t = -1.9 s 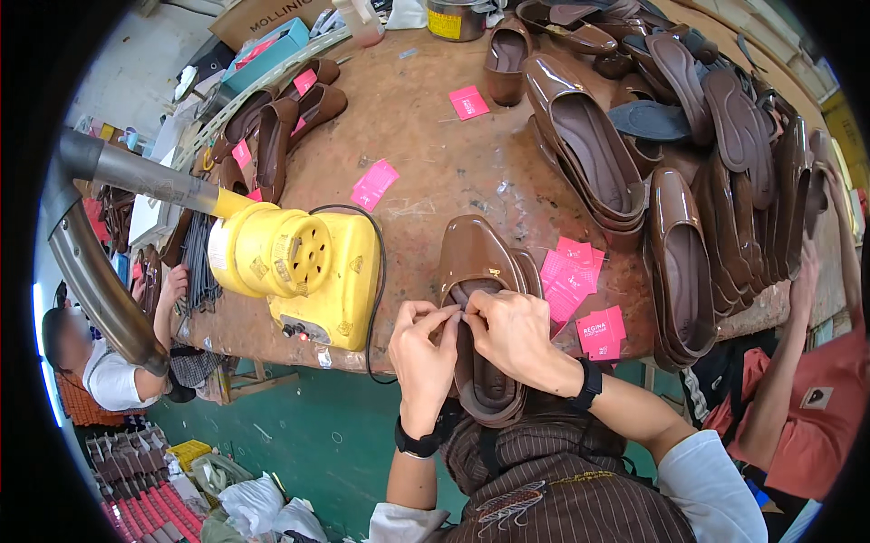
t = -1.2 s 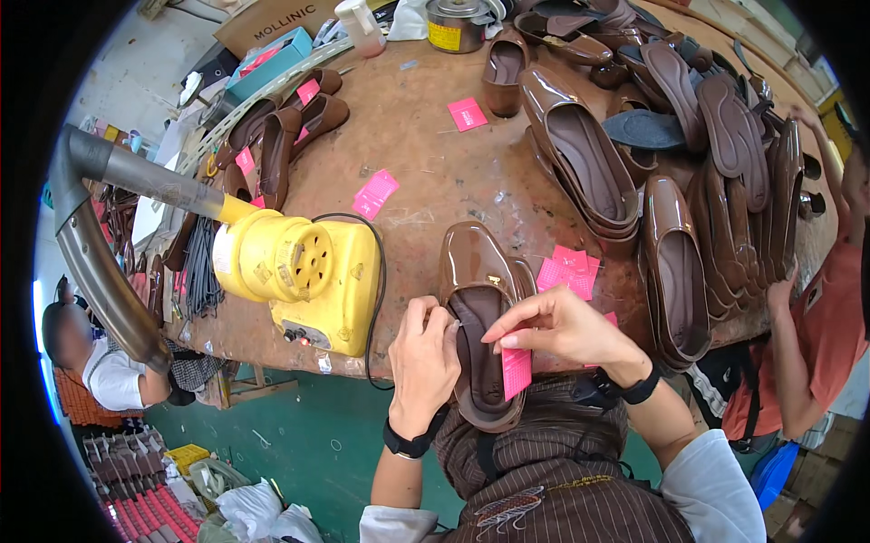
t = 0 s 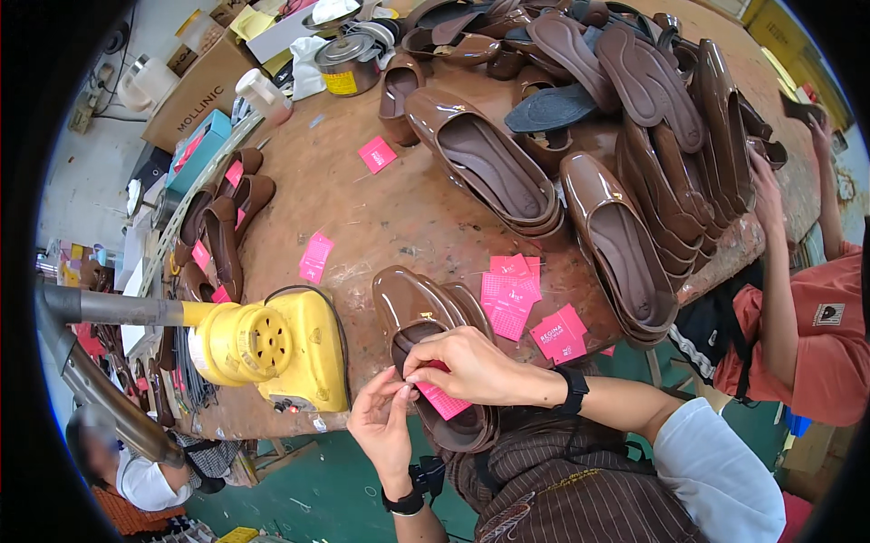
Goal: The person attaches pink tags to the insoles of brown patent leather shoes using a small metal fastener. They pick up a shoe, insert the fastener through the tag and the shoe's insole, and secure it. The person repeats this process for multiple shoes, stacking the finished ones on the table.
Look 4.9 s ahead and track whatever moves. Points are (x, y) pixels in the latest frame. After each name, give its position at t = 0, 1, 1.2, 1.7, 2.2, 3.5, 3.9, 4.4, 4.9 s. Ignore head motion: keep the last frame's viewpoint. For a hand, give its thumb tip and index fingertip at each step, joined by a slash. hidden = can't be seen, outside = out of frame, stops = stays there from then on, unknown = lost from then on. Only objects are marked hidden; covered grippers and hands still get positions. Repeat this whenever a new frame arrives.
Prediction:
brown patent leather shoe: (430, 348) (424, 352) (311, 309) (229, 275) stops
pink tag: (443, 394) (421, 369) (311, 317) (217, 274) stops
left hand: (406, 387)/(390, 366) (408, 379)/(405, 379) (292, 335)/(277, 324) (400, 389)/(394, 377) (429, 385)/(419, 369) (434, 385)/(423, 356) (441, 385)/(440, 377) (427, 382)/(424, 375) (424, 379)/(422, 354)
right hand: (417, 377)/(414, 368) (558, 303)/(555, 296) (543, 304)/(545, 299) (520, 282)/(519, 271) (523, 280)/(519, 272) (450, 382)/(445, 364) (446, 388)/(433, 358) (442, 387)/(444, 379) (443, 369)/(450, 364)

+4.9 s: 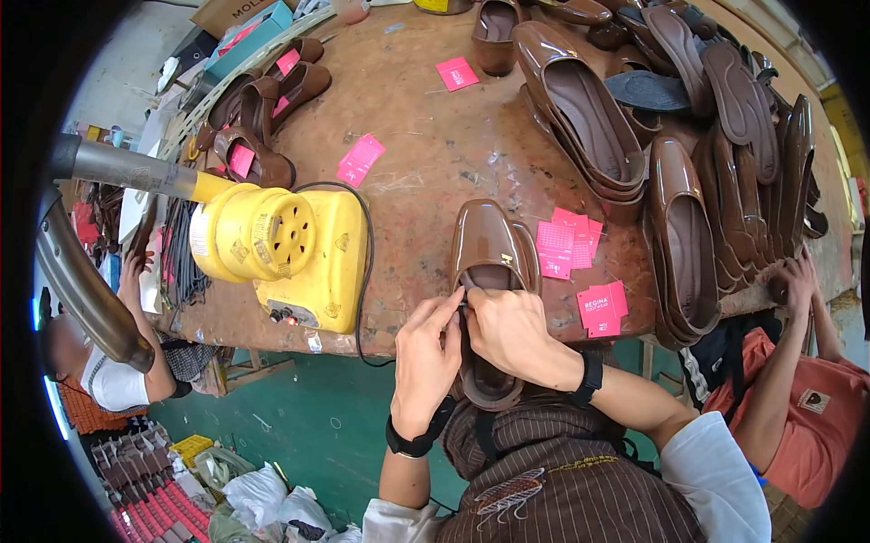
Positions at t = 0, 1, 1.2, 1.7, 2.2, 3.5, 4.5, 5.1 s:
brown patent leather shoe: (487, 292) (477, 290) (481, 289) (487, 294) (489, 292) (472, 294) (468, 297) (458, 304)
pink tag: hidden hidden hidden (525, 339) (497, 319) (465, 328) hidden (459, 318)
left hand: (454, 316)/(460, 289) (451, 309)/(448, 304) (441, 301)/(441, 301) (449, 300)/(453, 291) (445, 305)/(440, 302) (453, 317)/(435, 303) (443, 314)/(427, 313) (462, 328)/(436, 319)
right hand: (475, 311)/(482, 308) (480, 325)/(470, 306) (492, 337)/(483, 316) (509, 318)/(484, 310) (481, 308)/(463, 288) (474, 321)/(476, 313) (455, 310)/(462, 303) (553, 282)/(532, 278)

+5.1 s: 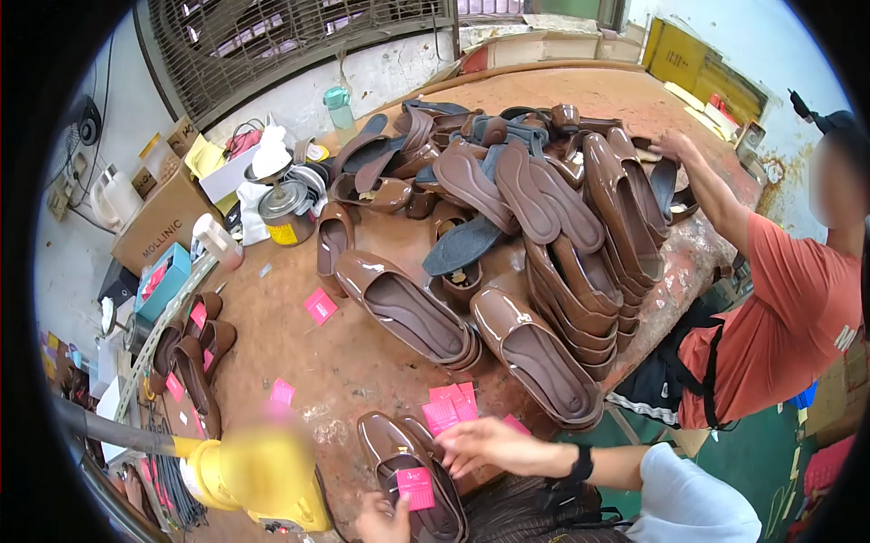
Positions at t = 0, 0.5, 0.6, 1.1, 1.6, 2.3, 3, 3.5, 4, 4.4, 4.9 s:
brown patent leather shoe: (408, 478) (185, 379) (219, 402) stops
brown patent leather shoe: (434, 455) (434, 455) (434, 455) (432, 479) stops
pink tag: (415, 487) (196, 380) (220, 397) stops
pink tag: hidden hidden hidden (446, 410) hidden hidden hidden hidden hidden (497, 463) hidden
left hand: (406, 499)/(385, 499) (200, 460)/(189, 447) (271, 481)/(257, 470) (423, 503)/(409, 478) (420, 497)/(402, 482) stops
right hand: (448, 445)/(436, 446) (517, 398)/(504, 396) (507, 398)/(493, 397) (440, 405)/(433, 389) (440, 481)/(442, 479) (449, 480)/(450, 479) (448, 484)/(450, 480) (449, 486)/(450, 482) (442, 479)/(443, 478) (443, 484)/(439, 480) (445, 477)/(442, 477)

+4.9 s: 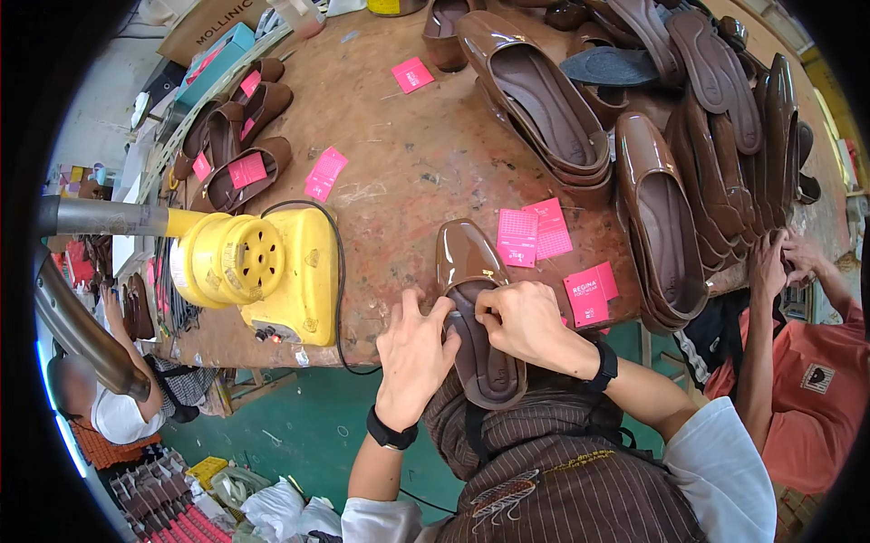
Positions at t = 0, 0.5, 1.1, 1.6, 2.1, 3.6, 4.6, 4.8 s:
brown patent leather shoe: (478, 312) (479, 311) (482, 311) (476, 313) (462, 320) (432, 277) (241, 138) (241, 138)
pink tag: hidden hidden hidden (500, 312) (470, 303) (442, 275) hidden hidden
small stack of brown shoes: (658, 220) (658, 220) (658, 220) (658, 220) (658, 220) (653, 226) (404, 240) (377, 301)
left hand: (449, 331)/(445, 309) (457, 320)/(445, 319) (443, 304)/(444, 309) (445, 319)/(450, 304) (438, 323)/(427, 298) (399, 300)/(387, 295) (453, 353)/(431, 270) (406, 401)/(390, 322)
right hand: (493, 318)/(488, 316) (491, 319)/(489, 316) (493, 339)/(478, 330) (477, 317)/(466, 311) (453, 323)/(453, 313) (642, 320)/(676, 287) (591, 344)/(603, 258) (575, 136)/(599, 104)

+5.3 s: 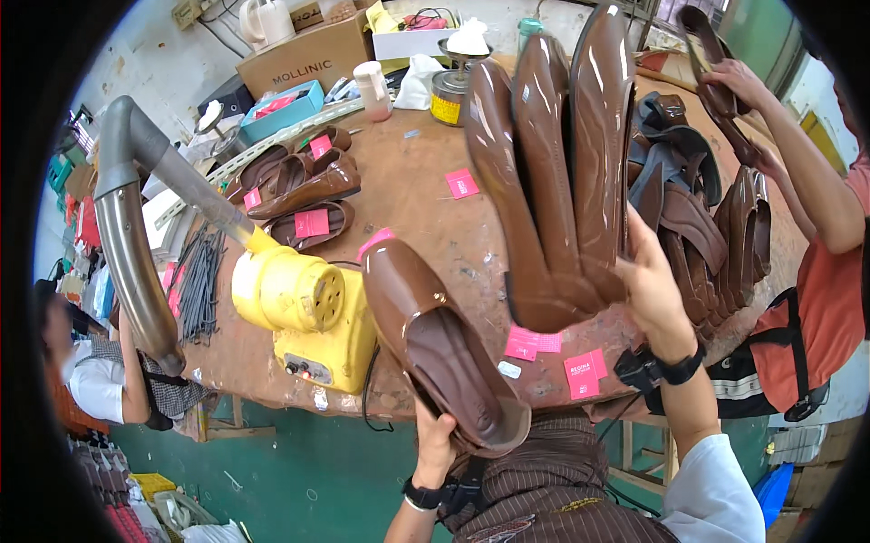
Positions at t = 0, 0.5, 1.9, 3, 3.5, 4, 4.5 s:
small stack of brown shoes: (442, 349) (391, 352) (455, 264) stops
small stack of brown shoes: (555, 183) (464, 281) (454, 180) stops
tall stack of brown shoes: (695, 285) (695, 285) (685, 275) (701, 266) (596, 290) (614, 305) (563, 249)
brown insole with gray underside: (654, 228) (654, 228) (654, 228) (623, 176) (439, 354) stops
brown insole with gray underside: (691, 224) (691, 224) (691, 224) (714, 156) (614, 186) (559, 201) (559, 201)
left hand: (448, 417)/(428, 368) (441, 425)/(418, 371) (394, 236)/(388, 226) (576, 377)/(528, 313) (581, 267)/(586, 267) (587, 300)/(603, 299) (438, 342)/(496, 288)
right hand: (594, 259)/(590, 189) (524, 398)/(502, 323) (671, 319)/(712, 302) (719, 338)/(758, 288) (630, 290)/(630, 273) (652, 311)/(665, 322) (630, 363)/(634, 292)

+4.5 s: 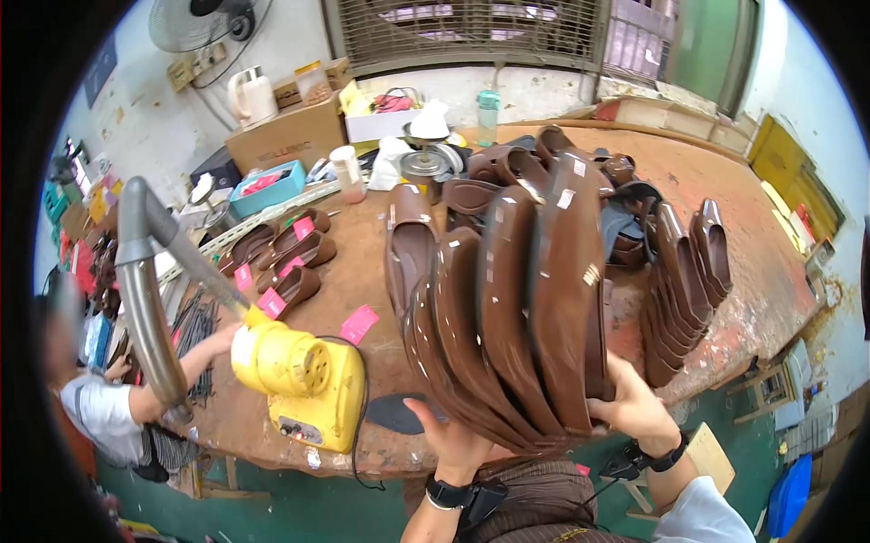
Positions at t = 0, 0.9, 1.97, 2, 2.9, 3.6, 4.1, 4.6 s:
tall stack of brown shoes: (510, 319) (315, 518) (249, 478) (248, 478) (248, 499) (284, 510) (297, 508) (289, 519)
left hand: (408, 404)/(455, 357) (288, 524)/(285, 499) (220, 511)/(212, 482) (220, 513)/(211, 486) outside/(235, 517) (284, 525)/(287, 504) outside/(284, 536) outside
right hand: (580, 407)/(576, 347) (397, 507)/(390, 495) (344, 481)/(326, 468) (341, 481)/(323, 466) (330, 499)/(306, 476) (302, 518)/(284, 508) (365, 406)/(365, 410) (384, 392)/(381, 393)

